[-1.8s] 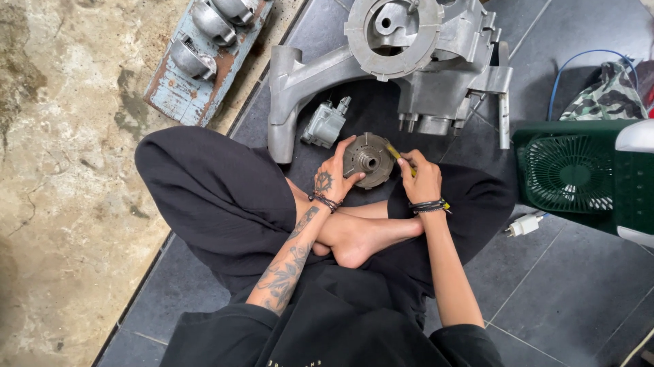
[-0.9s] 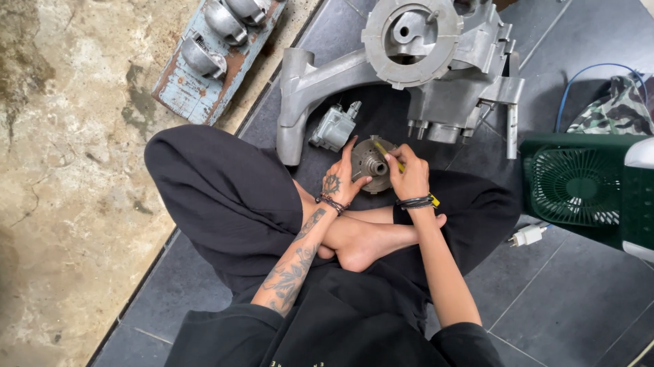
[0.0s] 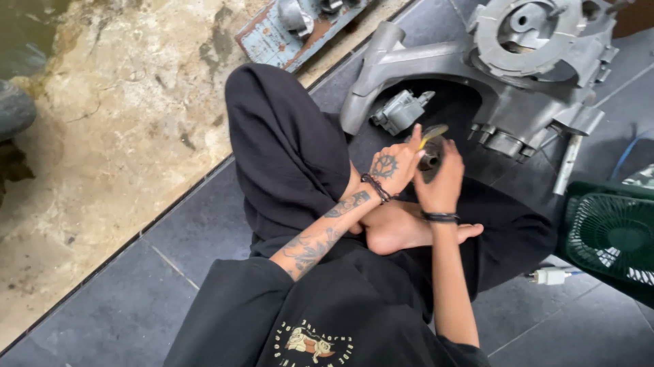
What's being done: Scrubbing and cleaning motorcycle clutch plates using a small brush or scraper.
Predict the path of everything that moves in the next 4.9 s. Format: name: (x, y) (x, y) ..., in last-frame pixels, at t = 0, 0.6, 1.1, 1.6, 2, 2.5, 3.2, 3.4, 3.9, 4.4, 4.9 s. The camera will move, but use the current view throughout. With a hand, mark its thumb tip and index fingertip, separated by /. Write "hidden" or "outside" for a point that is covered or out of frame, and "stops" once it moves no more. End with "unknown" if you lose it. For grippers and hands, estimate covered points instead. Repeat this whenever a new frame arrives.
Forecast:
yellow-handled wire brush: (424, 142) (416, 145) (415, 137) (421, 136) (424, 143) (379, 136) (429, 175) (457, 181) (432, 179) (432, 164) (433, 157)
round clutch hub and plate stack: (429, 158) (424, 157) (424, 155) (423, 156) (420, 165) (413, 173) (421, 176) (425, 179) (414, 170) (416, 165) (417, 163)
left hand: (420, 155)/(419, 129) (406, 151)/(419, 135) (403, 149)/(417, 129) (407, 146)/(418, 131) (416, 155)/(427, 135) (387, 149)/(380, 127) (428, 170)/(443, 166) (438, 178)/(445, 167) (409, 185)/(410, 135) (409, 180)/(413, 133) (411, 177)/(415, 129)
right hand: (413, 166)/(443, 141) (414, 163)/(428, 154) (414, 160)/(428, 153) (413, 162)/(427, 150) (410, 169)/(424, 160) (406, 176)/(422, 170) (429, 199)/(440, 188) (456, 201)/(472, 183) (434, 194)/(434, 175) (436, 178)/(434, 163) (437, 168)/(435, 152)

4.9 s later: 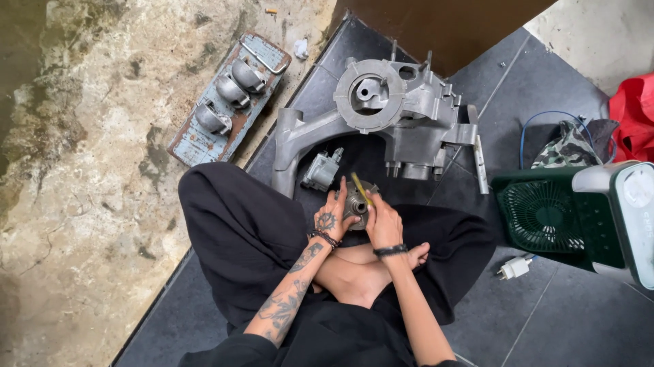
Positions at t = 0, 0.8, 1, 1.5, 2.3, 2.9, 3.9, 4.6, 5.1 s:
yellow-handled wire brush: (365, 197) (394, 201) (400, 192) (387, 192) (386, 192) (395, 195) (472, 110) (427, 193) (401, 211)
brownish tabbed clutch plate ring: hidden hidden hidden (359, 204) (359, 204) (361, 201) (434, 77) stops
left hand: (357, 219)/(344, 178) (351, 214)/(339, 181) (353, 214)/(340, 185) (348, 205)/(336, 186) (346, 203)/(343, 192) (339, 198)/(337, 190) (358, 212)/(355, 200) (346, 209)/(331, 199) (347, 214)/(339, 196)
right hand: (371, 206)/(365, 192) (372, 196)/(382, 197) (384, 184)/(394, 190) (379, 197)/(382, 193) (381, 196)/(383, 190) (386, 197)/(386, 194) (460, 94)/(468, 105) (432, 195)/(417, 196) (380, 205)/(388, 212)

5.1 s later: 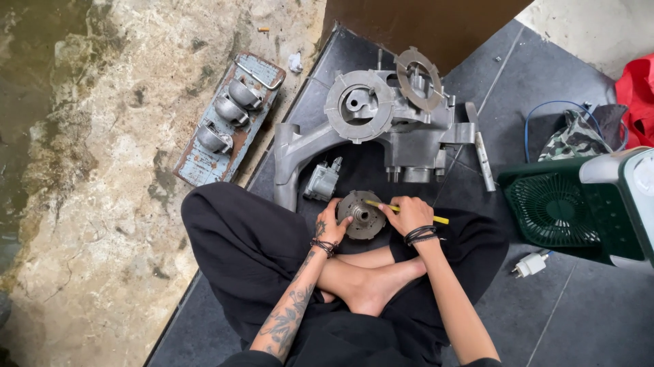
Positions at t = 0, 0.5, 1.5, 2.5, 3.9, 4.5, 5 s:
yellow-handled wire brush: (405, 211) (407, 215) (416, 207) (416, 221) (409, 212) (417, 212) (409, 206)
left hand: (351, 217)/(342, 199) (353, 215)/(343, 199) (350, 209)/(340, 198) (353, 216)/(342, 192) (353, 216)/(344, 188) (350, 212)/(339, 190) (358, 221)/(348, 185)
right hand: (383, 206)/(392, 213) (385, 210)/(395, 219) (402, 199)/(406, 198) (402, 217)/(403, 214) (398, 209)/(397, 206) (396, 202)/(402, 203) (394, 198)/(397, 198)

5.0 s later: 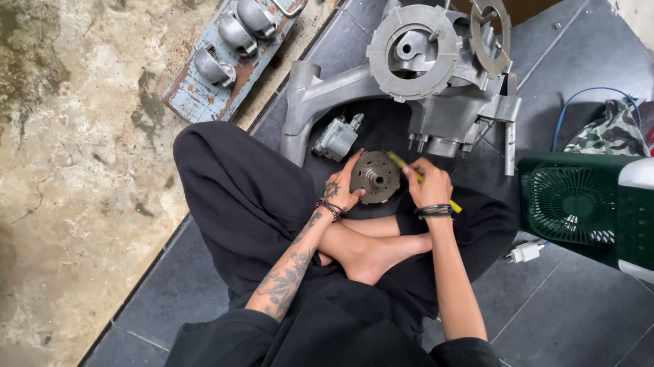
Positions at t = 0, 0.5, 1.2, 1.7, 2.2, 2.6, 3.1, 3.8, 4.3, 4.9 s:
yellow-handled wire brush: (422, 180) (422, 174) (401, 171) (417, 175) (385, 203) (384, 214) (386, 207) (400, 213) (421, 206) (417, 190)
left hand: (366, 189)/(362, 148) (362, 185)/(354, 152) (365, 188)/(357, 150) (366, 188)/(350, 153) (354, 173)/(353, 167) (353, 170)/(351, 166) (352, 170)/(351, 167) (351, 170)/(350, 166) (353, 169)/(351, 166) (361, 180)/(351, 162)
right hand: (407, 170)/(410, 170) (416, 165)/(418, 162) (383, 169)/(383, 168) (402, 161)/(404, 162) (381, 200)/(379, 197) (376, 209)/(375, 205) (377, 200)/(378, 199) (383, 208)/(385, 208) (406, 201)/(404, 199) (404, 184)/(404, 180)

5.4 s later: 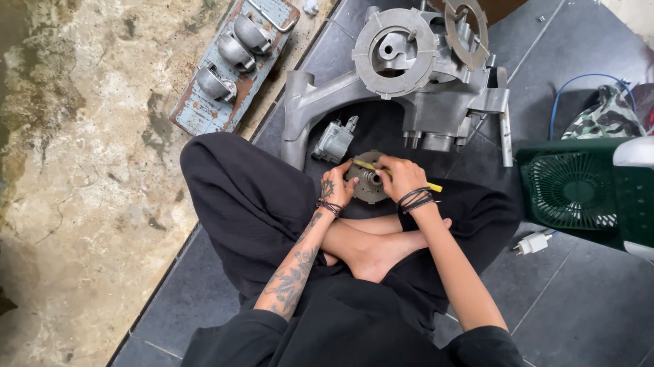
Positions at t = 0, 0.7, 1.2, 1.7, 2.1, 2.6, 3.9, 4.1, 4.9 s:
yellow-handled wire brush: (394, 174) (394, 173) (393, 173) (417, 178) (403, 177) (418, 191) (406, 189) stops
left hand: (357, 179)/(350, 161) (362, 192)/(353, 158) (361, 193)/(352, 160) (354, 181)/(346, 162) (348, 180)/(346, 172) (351, 167)/(356, 169) (354, 181)/(344, 172) (359, 185)/(347, 178) (357, 184)/(346, 178)
right hand: (381, 172)/(381, 170) (383, 170)/(380, 167) (381, 171)/(380, 171) (403, 179)/(420, 166) (390, 175)/(399, 170) (407, 182)/(405, 183) (397, 184)/(398, 181) (392, 183)/(393, 180) (397, 178)/(398, 178)

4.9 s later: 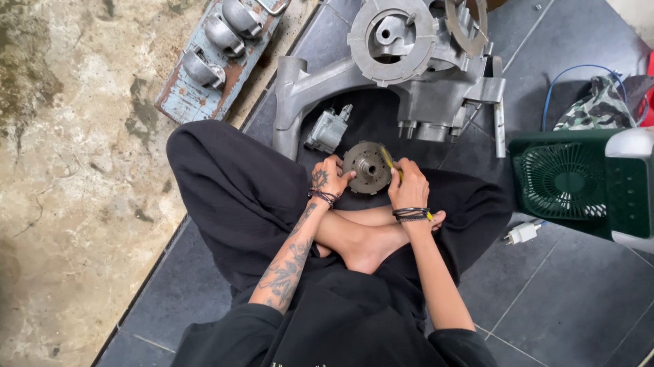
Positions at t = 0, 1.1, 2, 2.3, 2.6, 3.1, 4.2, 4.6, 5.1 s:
yellow-handled wire brush: (402, 177) (403, 196) (416, 184) (412, 185) (415, 182) (419, 178) (420, 184) (402, 172) (427, 185)
left hand: (353, 175)/(341, 169) (354, 176)/(343, 167) (356, 171)/(345, 159) (355, 170)/(344, 158) (356, 171)/(346, 159) (356, 169)/(345, 159) (357, 164)/(345, 152) (355, 164)/(345, 150) (348, 165)/(338, 155)
right hand: (394, 169)/(395, 170) (395, 188)/(388, 180) (396, 189)/(393, 188) (395, 191)/(393, 190) (393, 190)/(391, 189) (396, 182)/(393, 182) (403, 176)/(403, 173) (388, 163)/(385, 159) (418, 176)/(415, 168)

